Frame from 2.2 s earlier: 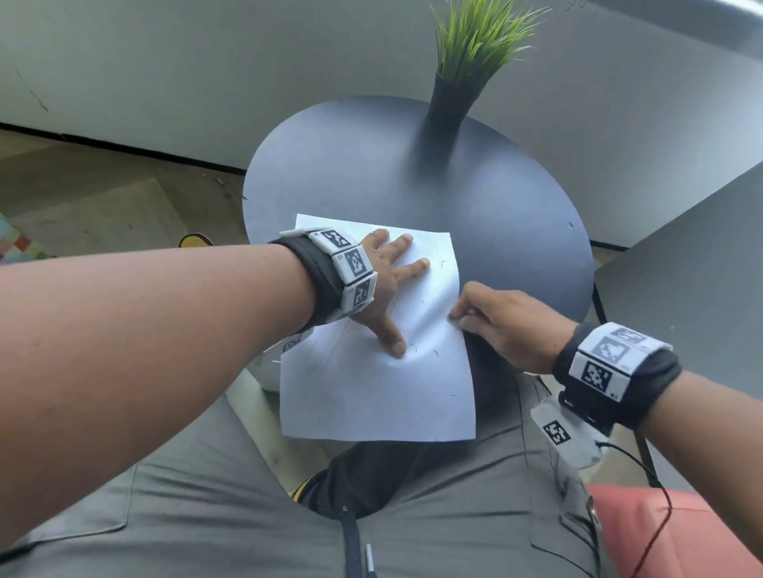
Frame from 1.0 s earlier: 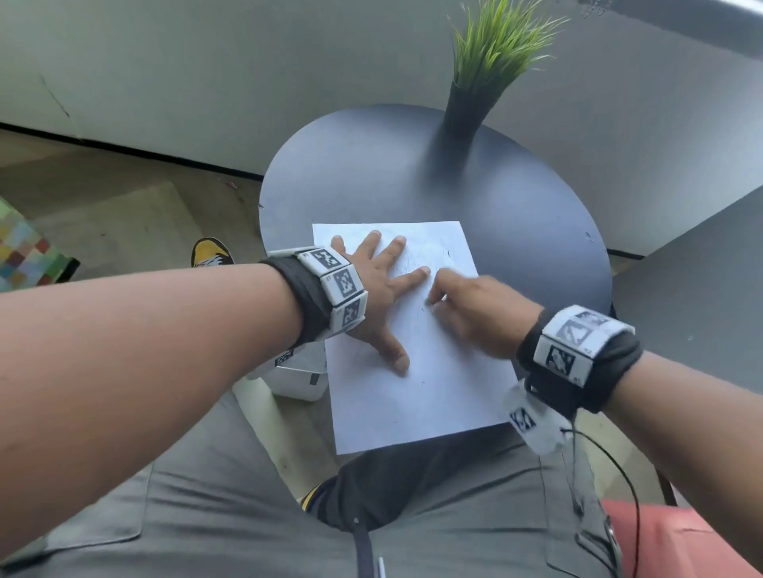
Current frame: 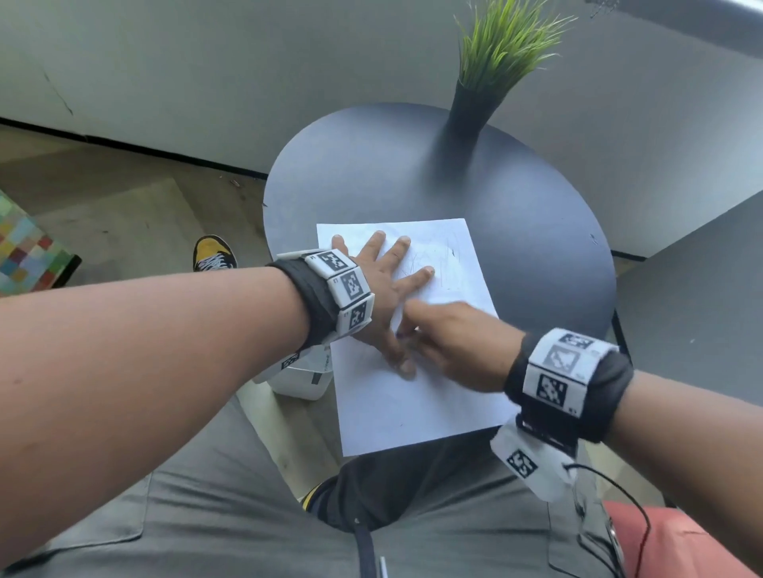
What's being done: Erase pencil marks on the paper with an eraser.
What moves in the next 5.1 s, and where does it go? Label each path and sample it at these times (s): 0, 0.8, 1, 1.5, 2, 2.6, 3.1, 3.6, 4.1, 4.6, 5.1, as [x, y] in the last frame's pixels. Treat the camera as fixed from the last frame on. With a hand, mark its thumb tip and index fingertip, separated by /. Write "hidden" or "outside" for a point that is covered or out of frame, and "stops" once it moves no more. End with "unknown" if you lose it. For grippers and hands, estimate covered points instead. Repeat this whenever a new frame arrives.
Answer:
white sheet of paper: [417, 324] [416, 327] [421, 321] [439, 298] [438, 300] [440, 299] stops
small white eraser: hidden hidden hidden [423, 318] [450, 293] hidden hidden hidden [423, 307] [425, 303] [441, 288]
left hand: [417, 373]/[430, 261] [419, 371]/[429, 260] [431, 361]/[431, 258] [421, 354]/[420, 253] [410, 369]/[424, 260] [412, 373]/[411, 268] [412, 381]/[409, 272] [415, 378]/[411, 268] [414, 380]/[412, 268] [415, 379]/[415, 269] [421, 365]/[415, 273]
right hand: [411, 339]/[407, 332] [446, 282]/[448, 280] [433, 295]/[433, 291] [429, 324]/[429, 318] [452, 295]/[468, 298] [433, 372]/[430, 368] [427, 359]/[439, 359] [434, 335]/[440, 332] [434, 306]/[435, 305] [433, 306]/[436, 302] [448, 291]/[449, 288]

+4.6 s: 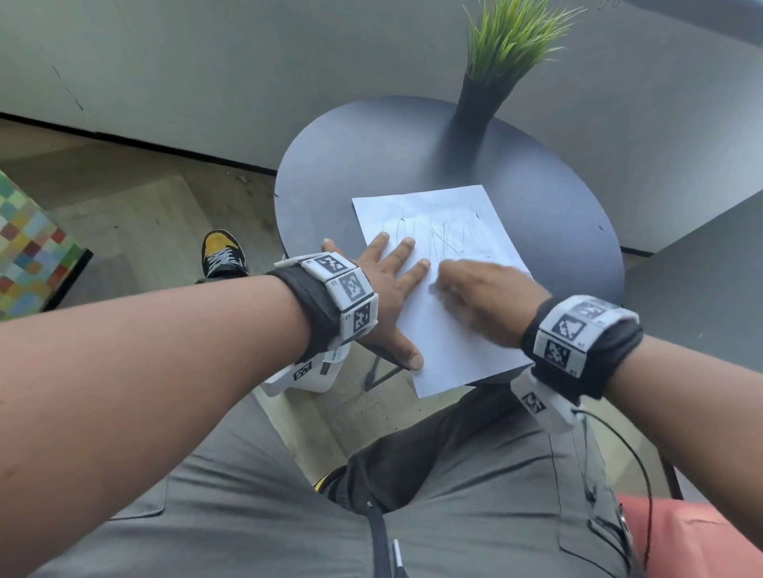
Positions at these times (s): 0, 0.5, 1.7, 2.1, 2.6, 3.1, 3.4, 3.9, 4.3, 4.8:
white sheet of paper: [451, 280] [448, 281] [453, 290] [452, 288] [453, 289] [449, 289] [452, 290] [450, 292] [447, 303] [451, 297]
small white eraser: [435, 291] [451, 276] hidden [421, 316] [435, 299] [448, 283] [458, 282] [459, 282] [449, 286] [424, 292]
left hand: [425, 365]/[425, 258] [432, 351]/[425, 262] [415, 360]/[407, 254] [419, 359]/[407, 252] [418, 360]/[406, 252] [418, 357]/[407, 252] [418, 359]/[407, 252] [431, 334]/[411, 255] [427, 345]/[407, 251] [432, 348]/[407, 248]
right hand: [444, 293]/[446, 290] [458, 279]/[459, 276] [421, 324]/[410, 318] [431, 325]/[437, 322] [423, 331]/[429, 330] [455, 288]/[464, 292] [465, 288]/[474, 293] [465, 282]/[465, 281] [453, 288]/[463, 291] [434, 300]/[433, 296]

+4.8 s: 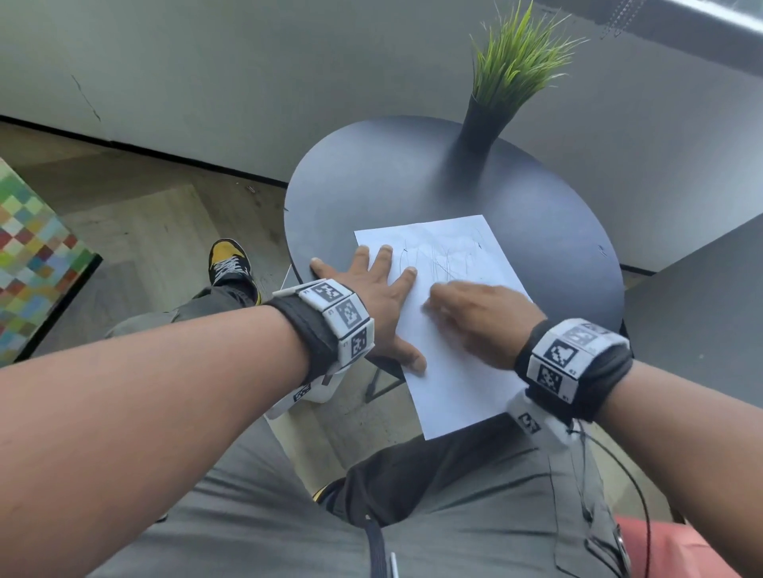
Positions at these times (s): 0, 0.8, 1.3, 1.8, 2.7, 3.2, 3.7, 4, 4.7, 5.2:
white sheet of paper: [453, 313] [453, 313] [455, 317] [462, 350] stops
small white eraser: [427, 307] [450, 296] [463, 289] [430, 272] hidden hidden [440, 272] [440, 272] [442, 279] [444, 285]
left hand: [433, 363]/[411, 264] [433, 365]/[412, 263] [431, 368]/[414, 269] [417, 359]/[412, 260] [413, 363]/[417, 264] [413, 362]/[419, 262] [413, 362]/[421, 262] [414, 363]/[425, 262] [416, 363]/[433, 267] [416, 362]/[433, 266]
right hand: [437, 316]/[435, 312] [435, 341]/[430, 335] [466, 288]/[472, 293] [428, 268]/[435, 264] [429, 299]/[421, 287] [420, 331]/[419, 322] [445, 275]/[452, 275] [444, 275]/[449, 275] [448, 306]/[443, 299] [452, 282]/[453, 282]

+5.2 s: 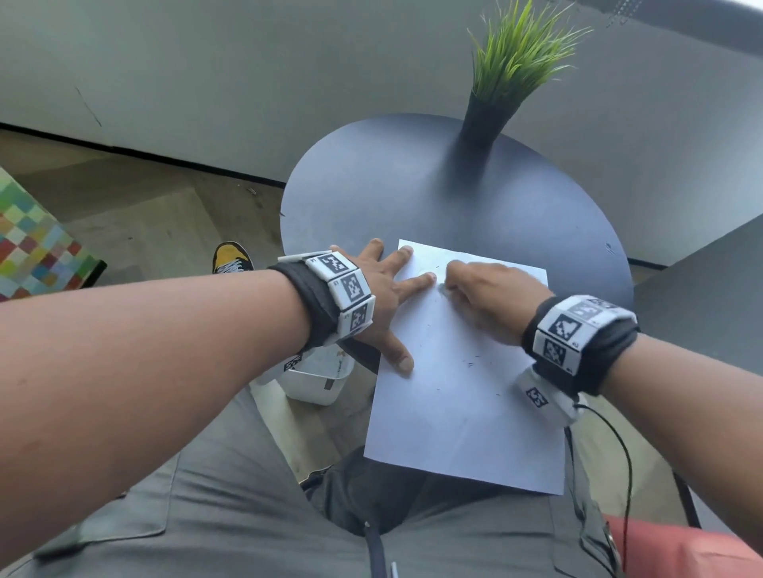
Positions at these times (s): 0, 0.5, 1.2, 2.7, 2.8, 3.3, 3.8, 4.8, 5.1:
white sheet of paper: [467, 356] [466, 358] [470, 362] [453, 331] [455, 333] [448, 343] stops
small white eraser: [445, 288] [455, 288] [428, 274] [484, 305] [483, 304] [432, 340] [447, 320] [535, 287] [561, 287]
left hand: [417, 369]/[434, 269] [416, 349]/[407, 253] [414, 364]/[410, 261] [438, 351]/[428, 264] [443, 362]/[438, 268] [436, 374]/[434, 274] [437, 372]/[431, 272] [433, 368]/[415, 273] [431, 363]/[413, 271]
right hand: [454, 286]/[454, 285] [461, 277]/[459, 286] [426, 273]/[434, 270] [482, 302]/[497, 306] [479, 301]/[495, 303] [435, 339]/[449, 339] [452, 317]/[465, 314] [526, 279]/[527, 283] [550, 282]/[553, 281]

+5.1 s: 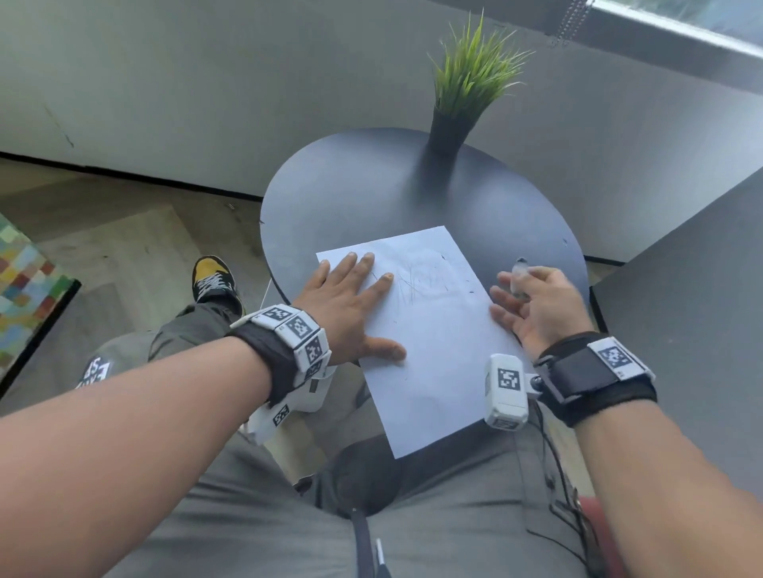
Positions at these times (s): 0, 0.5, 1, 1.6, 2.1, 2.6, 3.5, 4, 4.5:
white sheet of paper: [421, 329] [412, 295] [412, 294] [412, 298] [413, 293] [418, 282] [415, 283] [423, 331] [425, 338]
small white eraser: [520, 277] [440, 306] [414, 284] [394, 328] [423, 298] [403, 332] [426, 285] [402, 323] [400, 299]
left hand: [407, 352]/[388, 270] [403, 315]/[383, 246] [409, 347]/[394, 267] [408, 356]/[396, 271] [409, 354]/[395, 268] [406, 353]/[397, 270] [403, 359]/[390, 269] [398, 346]/[388, 261] [396, 357]/[393, 267]
right hand: [510, 272]/[513, 272] [440, 300]/[446, 303] [412, 279]/[423, 277] [396, 327]/[408, 322] [420, 300]/[435, 299] [406, 330]/[419, 326] [423, 281]/[439, 285] [400, 321]/[410, 320] [402, 296]/[407, 294]

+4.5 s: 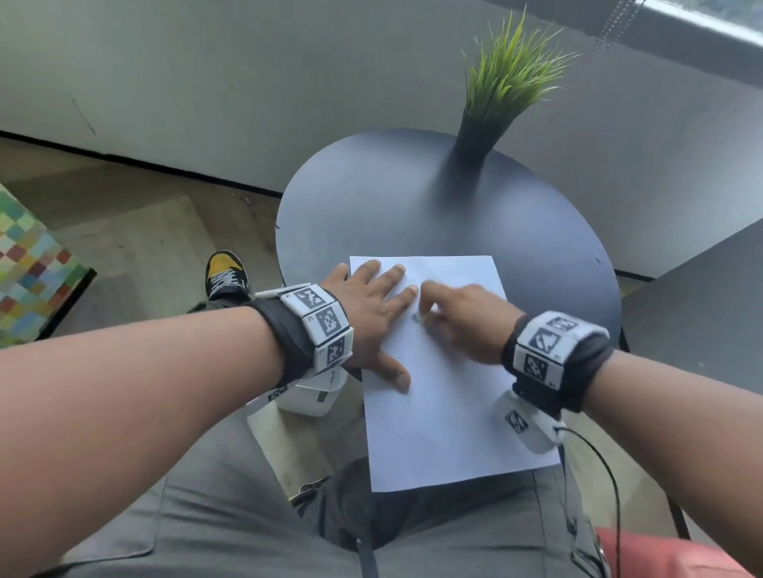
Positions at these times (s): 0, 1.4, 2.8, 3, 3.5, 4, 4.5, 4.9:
white sheet of paper: [444, 362] [441, 363] [441, 363] [443, 362] [444, 366] [418, 373] [404, 374] [409, 372]
small white eraser: [420, 318] [407, 352] [439, 311] [439, 320] [537, 284] [538, 301] [446, 306] [426, 326]
left hand: [412, 382]/[413, 282] [412, 385]/[424, 284] [414, 386]/[434, 289] [415, 387]/[432, 288] [415, 384]/[415, 282] [398, 381]/[399, 299] [433, 370]/[435, 289] [439, 372]/[434, 292]
right hand: [421, 316]/[426, 313] [429, 353]/[420, 350] [444, 311]/[452, 308] [439, 321]/[447, 318] [529, 278]/[525, 280] [537, 294]/[542, 296] [443, 303]/[453, 304] [431, 326]/[430, 323]

